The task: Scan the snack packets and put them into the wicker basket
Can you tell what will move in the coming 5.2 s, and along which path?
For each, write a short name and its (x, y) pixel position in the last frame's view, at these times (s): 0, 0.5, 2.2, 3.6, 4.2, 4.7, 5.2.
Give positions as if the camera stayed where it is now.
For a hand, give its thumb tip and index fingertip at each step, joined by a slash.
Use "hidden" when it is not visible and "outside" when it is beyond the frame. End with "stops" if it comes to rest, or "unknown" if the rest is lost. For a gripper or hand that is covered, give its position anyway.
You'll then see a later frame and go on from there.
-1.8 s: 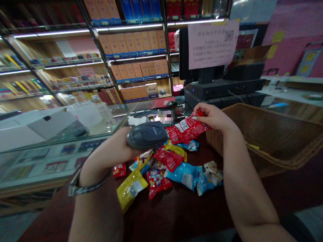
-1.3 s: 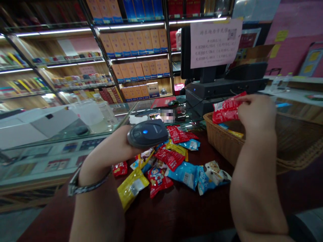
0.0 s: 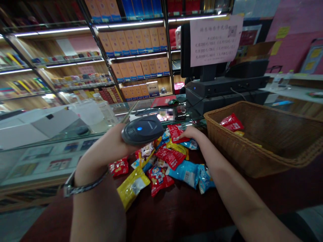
red snack packet: (176, 133) (175, 134) (181, 118) (229, 125) stops
red snack packet: (171, 157) (171, 157) (171, 157) (168, 159) (174, 128) (175, 126) (175, 125)
right hand: (179, 139)/(183, 134) (173, 133)/(177, 123) (185, 119)/(178, 102) (173, 168)/(170, 153) (175, 131)/(169, 122) (176, 127)/(168, 111) (178, 126)/(169, 110)

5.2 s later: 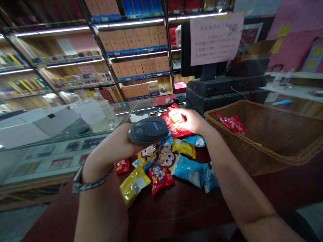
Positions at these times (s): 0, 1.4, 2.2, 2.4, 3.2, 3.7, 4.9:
red snack packet: (176, 124) (239, 127) stops
blue snack packet: (195, 141) (194, 141) (189, 148) (188, 143) (186, 117) (187, 113) hidden
left hand: (151, 146)/(160, 132) (150, 145)/(158, 131) (150, 144)/(156, 128) (150, 145)/(156, 129) (149, 143)/(155, 127) (150, 144)/(158, 127) (149, 144)/(153, 131)
right hand: (178, 125)/(169, 109) (193, 140)/(192, 135) (188, 151)/(187, 145) (185, 146)/(185, 141) (182, 118)/(181, 106) (182, 122)/(184, 101) (235, 100)/(270, 85)

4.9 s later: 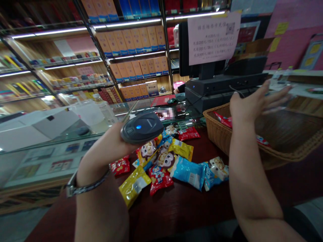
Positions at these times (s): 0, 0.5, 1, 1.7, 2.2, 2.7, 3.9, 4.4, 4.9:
red snack packet: (189, 134) (189, 134) (185, 136) (185, 118) (190, 117) (252, 97) (276, 134) stops
blue snack packet: (188, 172) (188, 172) (188, 172) (188, 172) (188, 172) (188, 172) (186, 174) (183, 118) (186, 116)
left hand: (148, 144)/(152, 131) (149, 144)/(152, 131) (148, 145)/(152, 134) (147, 148)/(155, 133) (147, 149)/(155, 133) (146, 147)/(153, 130) (146, 146)/(151, 136) (149, 148)/(158, 133) (150, 149)/(158, 135)
right hand: (234, 99)/(268, 83) (192, 110)/(192, 111) (186, 137)/(188, 133) (190, 110)/(186, 106) (196, 107)/(193, 104) (257, 95)/(253, 86) (178, 161)/(178, 154) (188, 109)/(191, 109) (191, 107)/(192, 107)

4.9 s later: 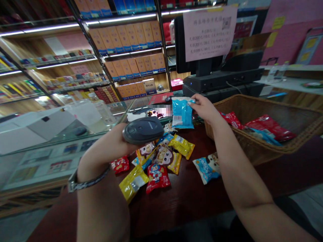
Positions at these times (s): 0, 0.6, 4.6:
gray barcode scanner: (143, 131) (140, 128) (154, 134)
blue snack packet: (183, 113) hidden (248, 119)
blue cartoon snack packet: (207, 168) (207, 168) (191, 152)
left hand: (148, 146)/(156, 132) (144, 144)/(148, 134) (154, 147)/(158, 137)
right hand: (188, 104)/(189, 103) (236, 96)/(229, 91) (185, 144)/(183, 141)

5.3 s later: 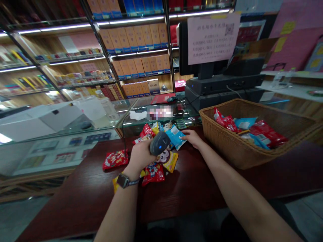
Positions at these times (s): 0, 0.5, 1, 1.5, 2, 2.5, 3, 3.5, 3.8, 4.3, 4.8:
gray barcode scanner: (160, 144) (161, 146) (146, 136) (118, 137) (96, 142) (109, 140) (103, 141) (106, 141) (106, 142) (146, 141) (159, 146)
blue cartoon snack packet: (176, 137) (177, 135) (228, 92) hidden hidden hidden hidden hidden hidden hidden hidden
red snack packet: (116, 160) (116, 160) (116, 160) (116, 160) (116, 160) (116, 160) (116, 160) (125, 152) (129, 148) (160, 129) (160, 125)
yellow snack packet: (117, 183) (117, 183) (117, 183) (117, 183) (130, 179) (155, 166) stops
red cartoon snack packet: (153, 174) (153, 174) (153, 174) (153, 174) (168, 174) (180, 174) (187, 168) stops
yellow monkey snack packet: hidden hidden hidden (143, 146) (143, 146) (166, 136) (179, 141) stops
yellow monkey snack packet: (167, 159) (167, 159) (167, 159) (167, 159) (167, 159) (182, 152) (195, 151) stops
light blue snack packet: (168, 141) (168, 141) (168, 141) (168, 141) (168, 141) (180, 139) (168, 154) stops
left hand: (155, 153)/(157, 145) (157, 155)/(157, 150) (149, 144)/(144, 137) (126, 140)/(121, 143) (109, 142)/(104, 150) (120, 141)/(114, 145) (117, 140)/(110, 147) (117, 141)/(112, 146) (118, 141)/(111, 145) (150, 148)/(147, 142) (158, 152)/(160, 141)
right hand: (180, 138)/(181, 132) (182, 133)/(180, 128) (235, 99)/(228, 90) (145, 152)/(142, 136) (125, 186)/(114, 168) (155, 173)/(150, 157) (141, 154)/(139, 142) (127, 161)/(127, 159) (144, 144)/(144, 146) (169, 127)/(163, 121) (166, 134)/(165, 129)

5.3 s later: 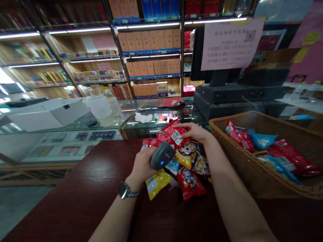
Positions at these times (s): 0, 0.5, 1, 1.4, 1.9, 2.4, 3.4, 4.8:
gray barcode scanner: (163, 156) (158, 154) (159, 154) (157, 154) (153, 149) (155, 150) stops
red snack packet: (176, 133) (182, 123) (203, 105) (304, 156) (304, 156) (304, 156) (304, 156) hidden
red snack packet: (164, 138) (164, 138) (164, 138) (164, 138) (166, 141) (170, 130) (255, 102) (295, 151)
yellow monkey snack packet: (186, 153) (186, 153) (186, 153) (186, 153) (186, 153) (186, 153) (186, 153) (193, 145)
left hand: (161, 162)/(163, 152) (156, 162)/(158, 158) (157, 162)/(160, 155) (157, 162)/(159, 154) (155, 157)/(152, 149) (156, 159)/(155, 151) stops
right hand: (180, 138)/(173, 126) (185, 132)/(179, 119) (199, 113)/(200, 100) (233, 105)/(275, 98) (168, 138)/(171, 133) (177, 128)/(175, 126) (245, 104)/(233, 98) (199, 144)/(189, 139)

